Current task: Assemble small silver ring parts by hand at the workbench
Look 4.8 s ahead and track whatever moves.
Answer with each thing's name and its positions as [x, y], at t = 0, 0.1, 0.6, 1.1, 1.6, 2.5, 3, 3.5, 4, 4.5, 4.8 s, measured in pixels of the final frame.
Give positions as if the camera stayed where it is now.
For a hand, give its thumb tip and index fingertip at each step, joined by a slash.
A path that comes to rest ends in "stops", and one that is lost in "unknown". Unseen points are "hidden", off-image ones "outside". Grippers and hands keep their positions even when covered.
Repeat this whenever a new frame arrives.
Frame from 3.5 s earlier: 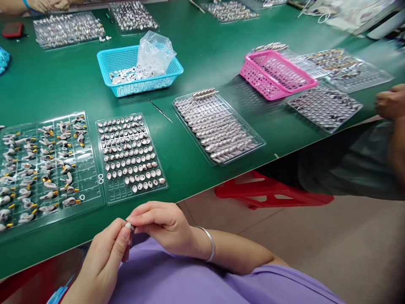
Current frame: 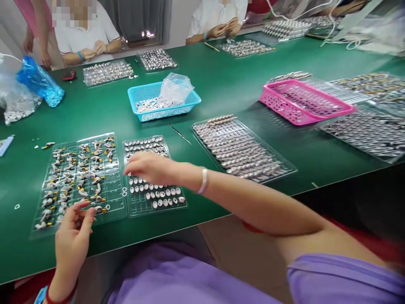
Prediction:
small white and silver bird-shaped piece: hidden hidden hidden [126, 207] [153, 214] [154, 210] [155, 211] [161, 215] [173, 206] [161, 219] [158, 222]
small white ring: hidden hidden hidden hidden hidden [146, 212] [146, 214] [131, 210] [126, 213] [120, 215] [117, 217]
small round silver cap: hidden hidden hidden hidden hidden hidden hidden hidden [136, 184] [145, 210] [146, 219]
left hand: [95, 208]/[89, 204] [95, 214]/[90, 211] [97, 218]/[93, 214] [125, 215]/[122, 199] [146, 219]/[144, 213] [146, 220]/[147, 218] [143, 219]/[145, 222] [129, 210]/[129, 218] [134, 183]/[135, 185] [145, 219]/[143, 208] [147, 227]/[144, 216]
right hand: [118, 174]/[111, 168] [101, 181]/[95, 175] [88, 185]/[85, 184] [132, 212]/[126, 213] [153, 219]/[149, 215] [150, 211]/[154, 214] [147, 215]/[152, 216] [159, 219]/[160, 222] [168, 209]/[171, 214] [158, 223]/[159, 226] [156, 225]/[156, 226]

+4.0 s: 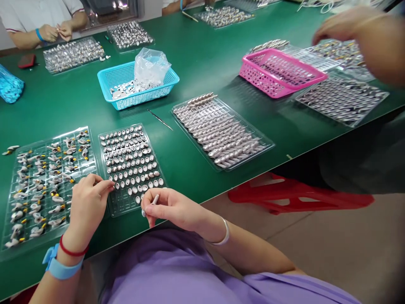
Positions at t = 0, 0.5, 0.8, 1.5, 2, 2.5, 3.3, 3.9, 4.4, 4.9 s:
small white and silver bird-shaped piece: [150, 206] [136, 223] [134, 227] [136, 222] [136, 220] [134, 216] [133, 225] [129, 229] [130, 228] [132, 228]
small white ring: [103, 220] [98, 223] [94, 226] stops
small round silver cap: [114, 185] [121, 215] [123, 224] [127, 228] [127, 229] [124, 227] [123, 229] [131, 216] [134, 219] [136, 221]
left hand: [111, 185]/[114, 186] [123, 224]/[122, 211] [126, 231]/[123, 220] [129, 233]/[125, 223] [124, 239]/[117, 228] [125, 233]/[120, 225] [121, 232]/[123, 225] [123, 226]/[123, 226] [125, 230]/[123, 231] [131, 229]/[126, 229]
right hand: [143, 211]/[149, 214] [133, 229]/[134, 232] [131, 231]/[132, 232] [131, 228]/[135, 231] [129, 230]/[132, 229] [126, 230]/[126, 227] [131, 226]/[123, 225] [134, 238]/[128, 221] [132, 239]/[132, 223] [133, 238]/[133, 225]

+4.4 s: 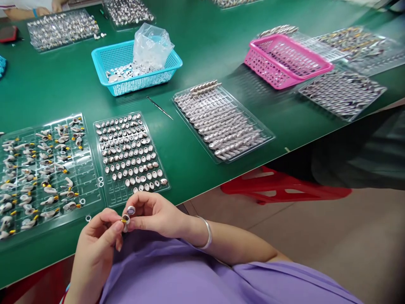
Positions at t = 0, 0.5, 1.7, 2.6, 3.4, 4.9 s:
small white and silver bird-shaped piece: [127, 220] [129, 220] [131, 224] [128, 227] [129, 230] [132, 237]
small round silver cap: [131, 210] [133, 213] [131, 221] [127, 225] [128, 229] [132, 236]
left hand: [122, 222]/[119, 223] [127, 221]/[122, 221] [127, 226]/[128, 221] [128, 232]/[126, 226] [128, 232]/[130, 254] [133, 241]/[133, 268]
right hand: [129, 231]/[128, 214] [130, 230]/[130, 216] [135, 237]/[133, 224] [134, 231]/[129, 232] [135, 232]/[131, 234] [139, 232]/[139, 245]

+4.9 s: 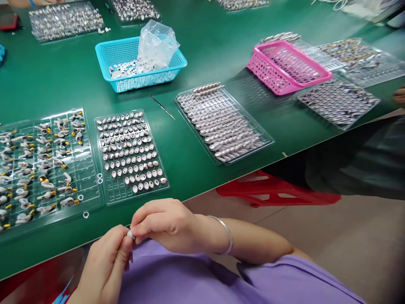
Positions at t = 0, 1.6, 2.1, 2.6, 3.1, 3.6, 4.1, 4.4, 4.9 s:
small white and silver bird-shaped piece: [130, 235] [185, 88] hidden hidden hidden hidden hidden hidden hidden
small bird-shaped piece with yellow tip: [67, 179] [67, 179] [67, 179] [57, 189] [93, 210] [108, 227] [116, 243] [118, 244] [127, 222]
small white ring: hidden hidden hidden hidden hidden hidden [117, 246] [119, 247] [114, 226]
right hand: [138, 230]/[137, 242] [191, 86]/[186, 87] [90, 167]/[89, 174] [62, 194]/[58, 194] [89, 236]/[91, 214] [112, 228]/[111, 230] [121, 247]/[118, 242] [123, 245]/[121, 245] [133, 222]/[131, 223]

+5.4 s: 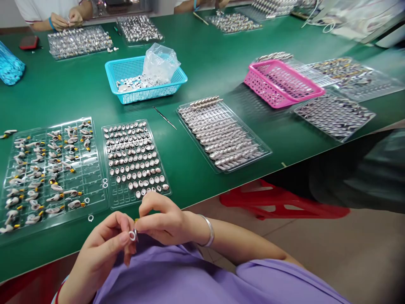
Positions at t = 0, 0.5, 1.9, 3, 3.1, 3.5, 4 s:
small bird-shaped piece with yellow tip: [135, 228] [136, 229] [141, 229] [139, 233] [141, 231] [134, 220] [128, 215]
small white ring: [132, 235] [134, 236] [137, 242] [138, 244] [140, 242] [132, 222] [126, 215]
left hand: [129, 232]/[126, 239] [134, 232]/[130, 240] [137, 231]/[132, 217] [138, 231]/[132, 203] [136, 229]/[132, 204] [125, 230]/[130, 227] [125, 222]/[127, 222]
right hand: [145, 231]/[137, 231] [146, 233]/[137, 235] [144, 238]/[139, 241] [145, 239]/[141, 240] [146, 237]/[142, 240] [134, 222]/[136, 221] [128, 218]/[132, 218]

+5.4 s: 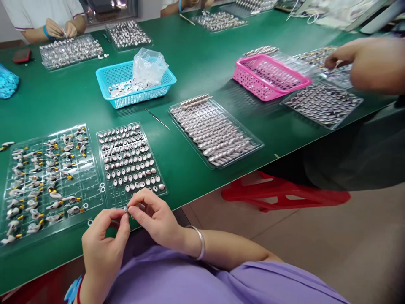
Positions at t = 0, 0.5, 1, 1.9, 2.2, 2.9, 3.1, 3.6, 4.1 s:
small bird-shaped piece with yellow tip: [128, 209] [124, 210] [125, 214] stops
right hand: [130, 211]/[131, 209] [129, 215]/[123, 213] [129, 216]/[126, 221] [131, 218]/[129, 226] [131, 217]/[128, 224] [130, 217]/[129, 226] [129, 217]/[128, 225] [128, 218]/[128, 225] [128, 216]/[126, 222]

